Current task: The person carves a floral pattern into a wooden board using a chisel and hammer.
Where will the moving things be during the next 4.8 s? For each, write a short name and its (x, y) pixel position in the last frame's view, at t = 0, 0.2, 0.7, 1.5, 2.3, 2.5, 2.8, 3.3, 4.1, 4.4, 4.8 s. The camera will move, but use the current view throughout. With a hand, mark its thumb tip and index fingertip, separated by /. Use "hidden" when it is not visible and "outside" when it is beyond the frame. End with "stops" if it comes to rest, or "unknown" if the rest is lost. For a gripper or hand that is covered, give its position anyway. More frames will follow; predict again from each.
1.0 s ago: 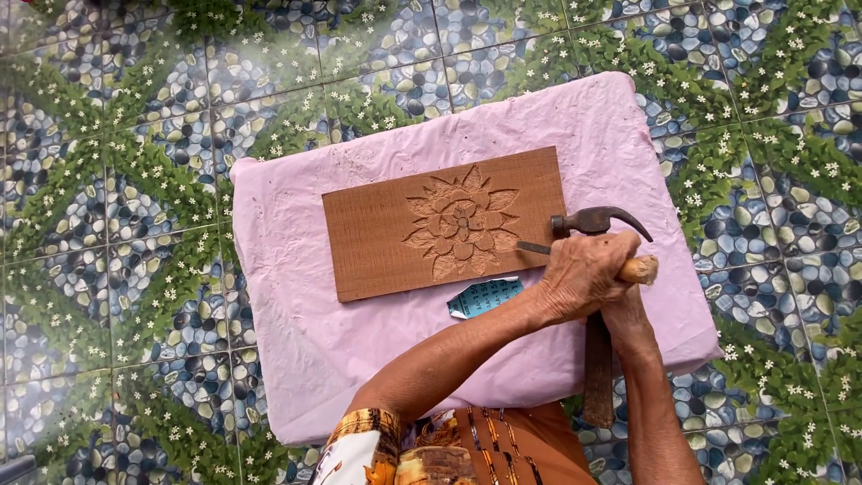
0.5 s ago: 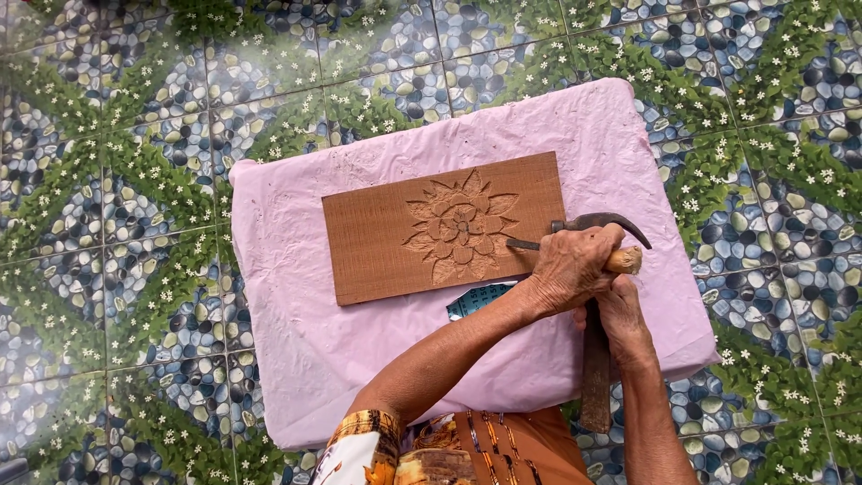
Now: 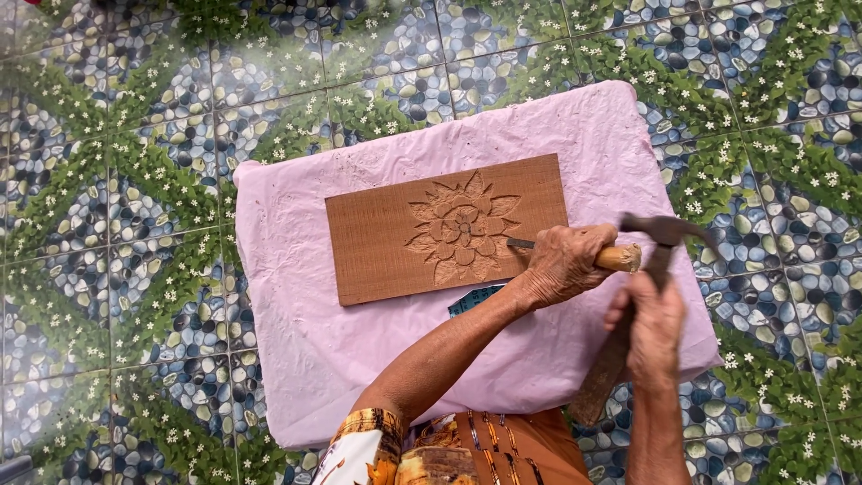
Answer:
chisel with wooden handle: (574, 251) (573, 252) (571, 248) (566, 246) (564, 238) (560, 238) (560, 237) (547, 236) (539, 235) stops
claw hammer with dark handle: (633, 310) (700, 327) (678, 338) (720, 331) (724, 323) (676, 339) (669, 337) (656, 336) (645, 332) (662, 328) (640, 335)
left hand: (620, 261)/(600, 251) (626, 253)/(600, 249) (616, 249)/(600, 246) (612, 237)/(596, 238) (607, 230)/(591, 230) (599, 228)/(587, 228) (600, 228)/(585, 226) (587, 227)/(578, 224) (570, 229)/(569, 224) (583, 227)/(570, 223) (576, 224)/(563, 221)
right hand: (632, 270)/(637, 277) (692, 297)/(693, 294) (672, 314)/(673, 307) (707, 299)/(710, 304) (710, 289)/(714, 295) (665, 302)/(668, 299) (660, 300)/(666, 302) (644, 298)/(647, 300) (636, 297)/(640, 296) (647, 295)/(650, 299) (630, 297)/(637, 298)

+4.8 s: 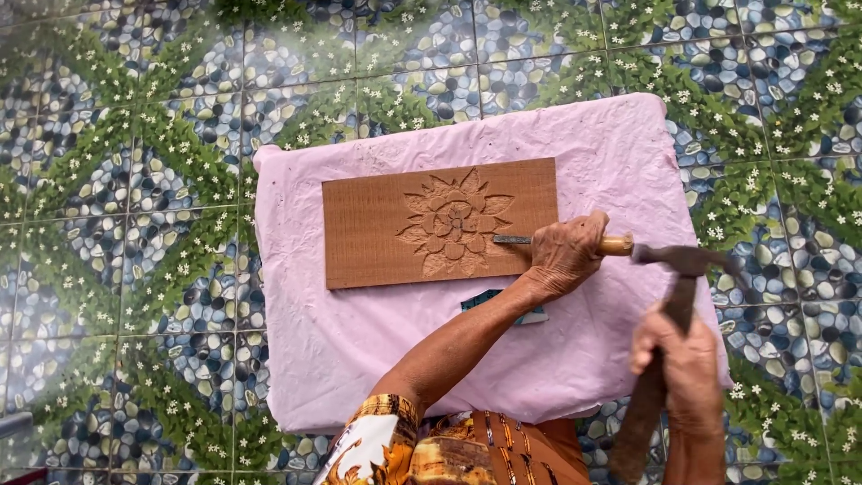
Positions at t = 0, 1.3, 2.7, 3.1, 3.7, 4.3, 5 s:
chisel with wooden handle: (563, 242) (548, 242) (540, 246) (544, 248) (544, 252) (542, 252) (536, 252)
claw hammer with dark handle: (663, 350) (648, 357) (636, 347) (650, 354) (639, 362) (649, 368) (631, 367)
left hand: (603, 234)/(589, 229) (584, 254)/(576, 240) (564, 254)/(551, 246) (572, 262)/(558, 247) (570, 266)/(558, 254) (565, 269)/(554, 255) (555, 269)/(551, 255)
right hand: (656, 312)/(662, 312) (639, 319)/(640, 320) (629, 308)/(629, 314) (636, 317)/(638, 318) (628, 327)/(630, 328) (641, 335)/(641, 336) (625, 335)/(627, 336)

